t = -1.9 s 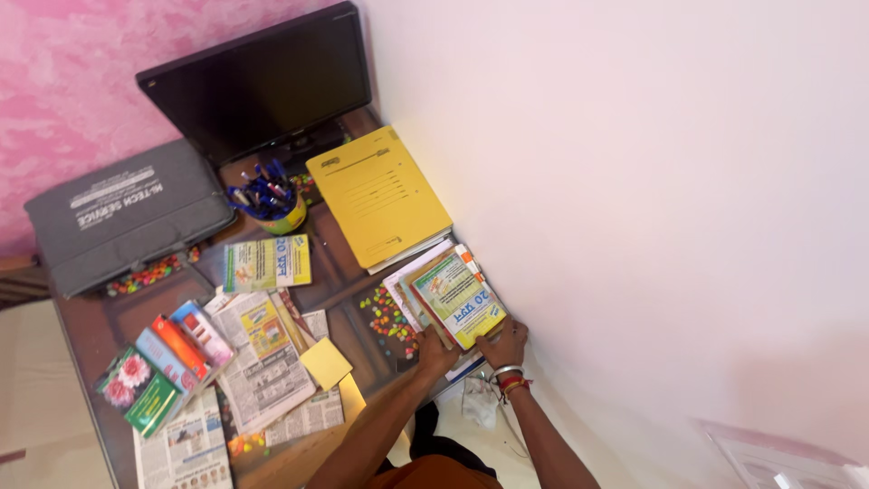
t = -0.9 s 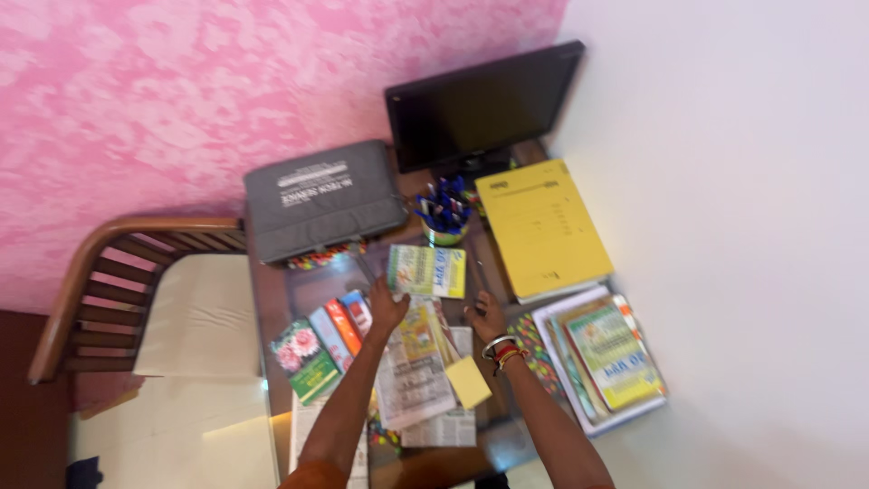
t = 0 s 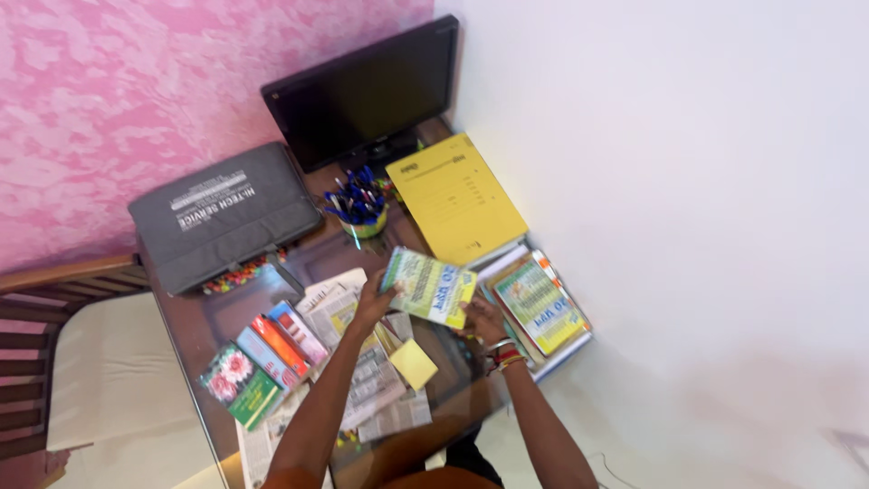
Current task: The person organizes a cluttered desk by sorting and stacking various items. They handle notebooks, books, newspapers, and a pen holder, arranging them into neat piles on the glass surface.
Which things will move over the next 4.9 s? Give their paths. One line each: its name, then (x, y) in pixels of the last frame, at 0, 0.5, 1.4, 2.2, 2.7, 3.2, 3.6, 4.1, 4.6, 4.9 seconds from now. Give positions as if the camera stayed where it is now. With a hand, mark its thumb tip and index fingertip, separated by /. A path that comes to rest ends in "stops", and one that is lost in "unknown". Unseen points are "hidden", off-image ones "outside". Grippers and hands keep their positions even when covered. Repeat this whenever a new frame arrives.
yellow-green booklet marked 20: (429, 288) (553, 315) (540, 314) (540, 314) (540, 314) (540, 314) hidden hidden hidden hidden
green booklet with flower cover: (240, 384) (240, 384) (236, 394) (233, 349) (410, 317) (479, 306) (511, 304) (542, 301) (553, 308) (553, 308)
white-pink booklet with small pictures: (299, 333) (299, 333) (299, 333) (360, 332) (501, 311) (547, 307) (549, 292) hidden hidden hidden
left hand: (397, 285)/(392, 264) (477, 321)/(474, 302) (272, 398)/(229, 401) (261, 369)/(242, 366) (390, 342)/(394, 309) (472, 339)/(473, 303) (510, 334)/(509, 304) (517, 335)/(518, 308) (343, 351)/(314, 334) (293, 380)/(239, 373)
right hand: (461, 303)/(457, 299) (567, 334)/(564, 331) (327, 367)/(335, 354) (383, 336)/(386, 323) (534, 326)/(530, 315) (568, 310)/(568, 305) (568, 309)/(586, 305) (572, 316)/(577, 310) (520, 318)/(524, 314) (372, 363)/(369, 353)

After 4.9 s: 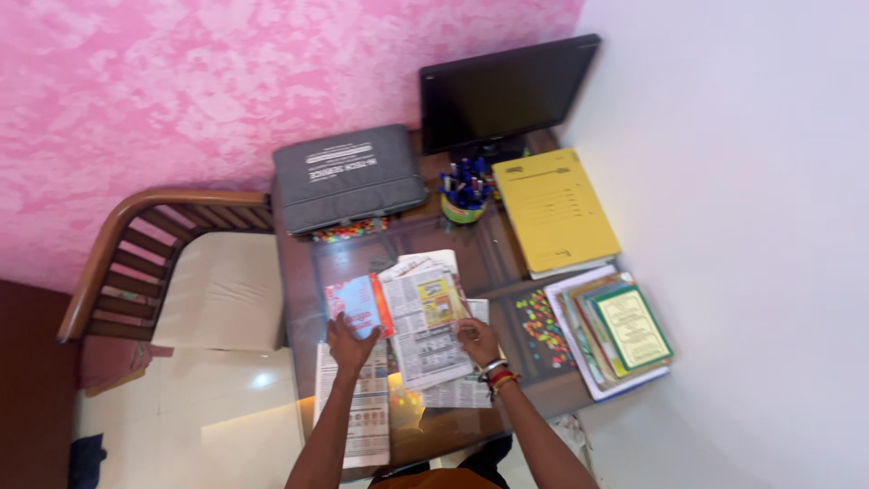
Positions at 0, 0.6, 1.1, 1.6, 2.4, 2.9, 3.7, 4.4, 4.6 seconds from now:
light blue booklet with white back: (353, 306) (347, 309) (398, 289) (521, 310) (594, 326) (641, 315) (656, 323) stops
orange booklet: (382, 304) (370, 306) (422, 295) (609, 322) (636, 314) (645, 281) hidden hidden hidden
yellow sticky note pad: (488, 345) (488, 345) (488, 345) (488, 345) (488, 345) (488, 345) (499, 340) (541, 331) (602, 315)
left hand: (382, 326)/(338, 307) (373, 336)/(338, 315) (400, 317)/(390, 286) (502, 330)/(508, 309) (570, 350)/(578, 324) (620, 337)/(612, 311) (489, 351)/(481, 317) (525, 328)/(524, 318) (572, 320)/(571, 313)
right hand: (455, 329)/(454, 320) (367, 325)/(370, 326) (426, 313)/(433, 299) (634, 339)/(636, 326) (657, 322)/(665, 325) (660, 333)/(676, 330) (552, 335)/(554, 333) (555, 337)/(554, 331) (620, 323)/(620, 315)

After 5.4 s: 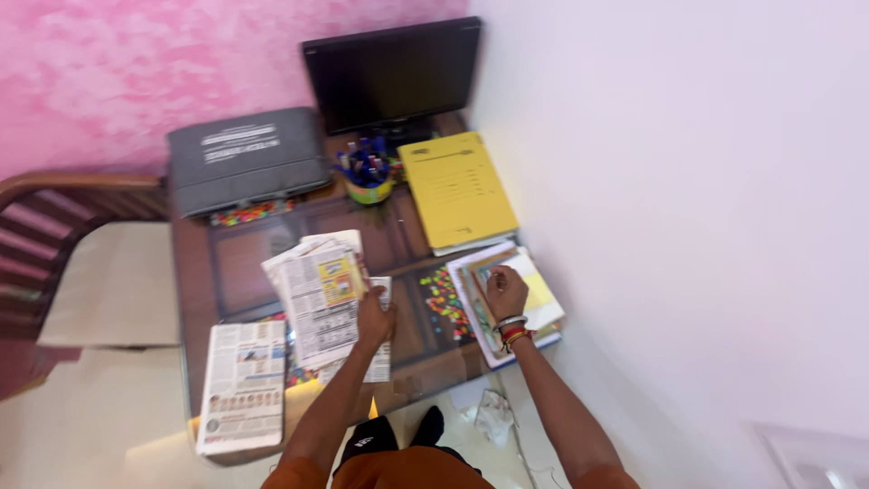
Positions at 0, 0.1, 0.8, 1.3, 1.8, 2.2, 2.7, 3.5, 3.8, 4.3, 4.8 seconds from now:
folded newspaper with small yellow ad: (326, 306) (320, 307) (328, 295) (438, 214) (462, 178) (437, 174) stops
folded newspaper with large gold ad: hidden hidden (339, 292) (339, 292) (339, 292) (343, 305) (370, 296) (471, 202) (470, 204) (476, 191) (475, 189)
left hand: (394, 301)/(385, 287) (359, 306)/(338, 290) (324, 315)/(293, 303) (418, 251)/(417, 242) (422, 228)/(418, 221) (324, 299)/(303, 289) (350, 304)/(325, 291) (446, 208)/(439, 205) (446, 226)/(433, 214) (444, 230)/(431, 213) (318, 326)/(297, 311)
right hand: (491, 274)/(491, 269) (449, 278)/(449, 273) (355, 290)/(355, 282) (466, 230)/(469, 225) (494, 211)/(508, 200) (386, 269)/(393, 269) (383, 279)/(388, 271) (495, 207)/(496, 196) (499, 200)/(501, 194) (491, 194)/(497, 183) (362, 300)/(366, 295)

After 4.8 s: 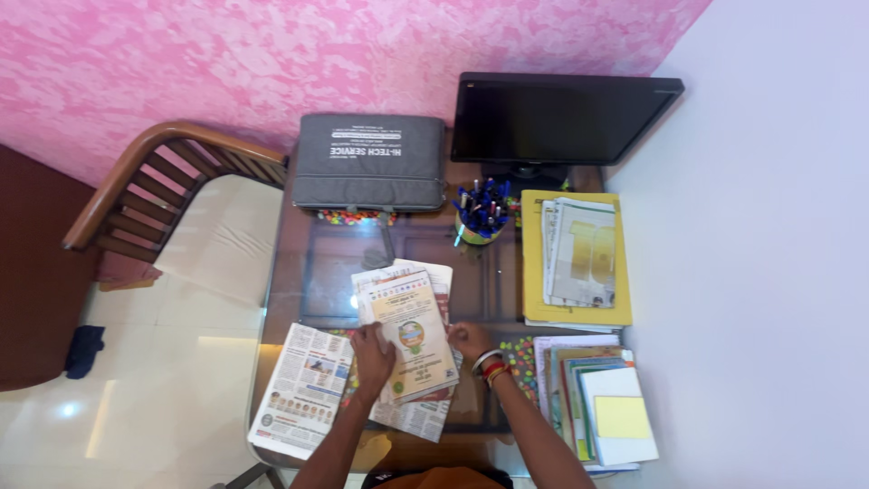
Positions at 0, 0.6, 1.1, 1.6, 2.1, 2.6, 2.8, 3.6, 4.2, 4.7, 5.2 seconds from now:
folded newspaper with beige lightbulb ad: (411, 334) (474, 304) (572, 262) (576, 256) (584, 255) (584, 255) (584, 255) hidden hidden hidden hidden
folded newspaper with QR code ad: hidden (420, 312) (445, 318) (445, 318) (435, 326) (468, 312) (510, 298) (603, 259) (581, 256) stops
folded newspaper with maroon ad: hidden (419, 352) (419, 352) (419, 352) (419, 352) (419, 352) (419, 352) (419, 352) (415, 345) (441, 336) (584, 271)
left hand: (391, 343)/(377, 321) (441, 327)/(427, 301) (544, 282)/(542, 273) (484, 277)/(480, 269) (415, 337)/(405, 317) (438, 332)/(418, 312) (485, 325)/(474, 305) (537, 289)/(527, 270) (394, 354)/(378, 328) (420, 342)/(395, 312) (542, 295)/(540, 278)
right hand: (441, 335)/(446, 329) (500, 308)/(501, 304) (598, 306)/(597, 303) (602, 296)/(617, 294) (463, 325)/(474, 322) (494, 314)/(499, 309) (537, 305)/(540, 301) (617, 299)/(621, 300) (455, 323)/(457, 324) (467, 326)/(469, 321) (589, 301)/(588, 297)

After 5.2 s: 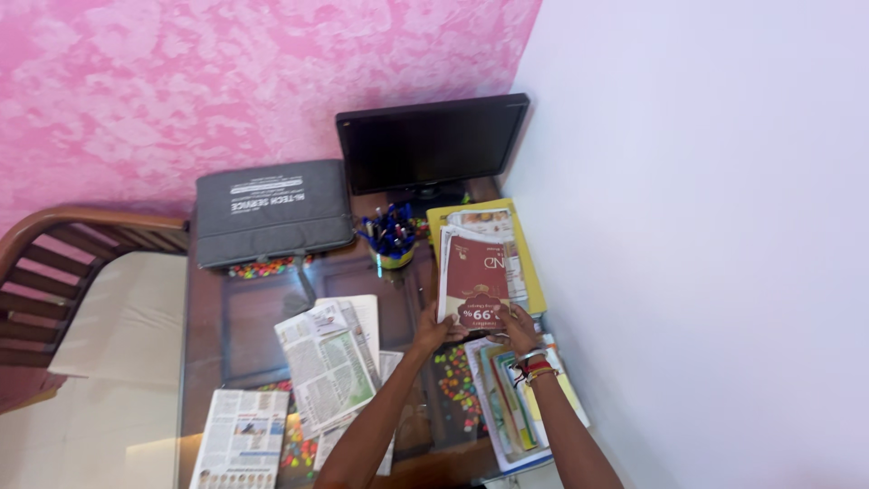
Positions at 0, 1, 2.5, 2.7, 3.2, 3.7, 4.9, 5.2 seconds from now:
folded newspaper with maroon ad: (475, 281) (489, 234) (489, 234) (489, 234) (489, 234) (489, 234) hidden hidden
folded newspaper with pale green graphic: (327, 364) (333, 366) (487, 278) (487, 277) (472, 273) (472, 273) hidden hidden
folded newspaper with sports photos: hidden hidden (332, 375) (332, 375) (323, 375) (338, 370) (486, 274) (482, 269)
left hand: (455, 314)/(451, 298) (330, 380)/(309, 368) (459, 326)/(457, 309) (433, 330)/(429, 313) (322, 386)/(294, 378) (321, 392)/(298, 377) (475, 314)/(469, 304) (410, 330)/(403, 316)
right hand: (497, 308)/(497, 304) (398, 335)/(400, 332) (505, 308)/(507, 304) (509, 301)/(512, 297) (387, 358)/(390, 349) (368, 372)/(372, 369) (511, 302)/(517, 299) (508, 301)/(525, 295)

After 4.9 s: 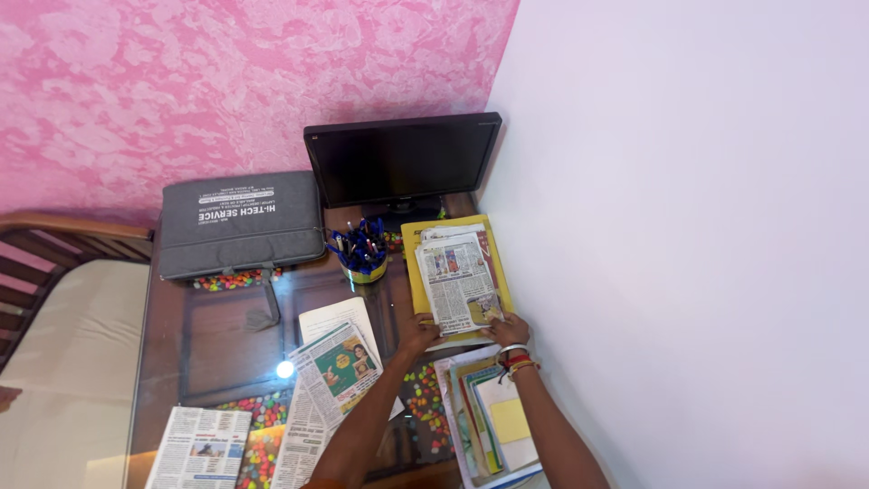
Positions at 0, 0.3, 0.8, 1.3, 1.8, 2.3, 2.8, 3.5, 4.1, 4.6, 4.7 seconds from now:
folded newspaper with teal ad: (342, 372) (335, 375) (336, 384) (364, 352) (453, 291) (445, 279) (456, 292) stops
white printed page: (334, 318) (334, 318) (334, 318) (334, 318) (334, 318) (335, 348) (337, 364) (420, 328) (453, 277) (442, 282) (442, 282)
left hand: (446, 324)/(441, 313) (379, 339)/(373, 325) (328, 400)/(294, 397) (347, 365)/(349, 350) (429, 341)/(429, 319) (331, 366)/(330, 351) (334, 390)/(320, 382) (397, 356)/(396, 357) (330, 367)/(312, 349) (317, 426)/(284, 402) (319, 428)/(284, 406)
right hand: (484, 312)/(490, 308) (481, 311)/(497, 305) (367, 395)/(382, 381) (398, 364)/(407, 357) (480, 318)/(484, 318) (461, 309)/(474, 296) (356, 387)/(366, 374) (432, 373)/(431, 371) (468, 300)/(465, 309) (349, 397)/(354, 403) (339, 408)/(344, 408)

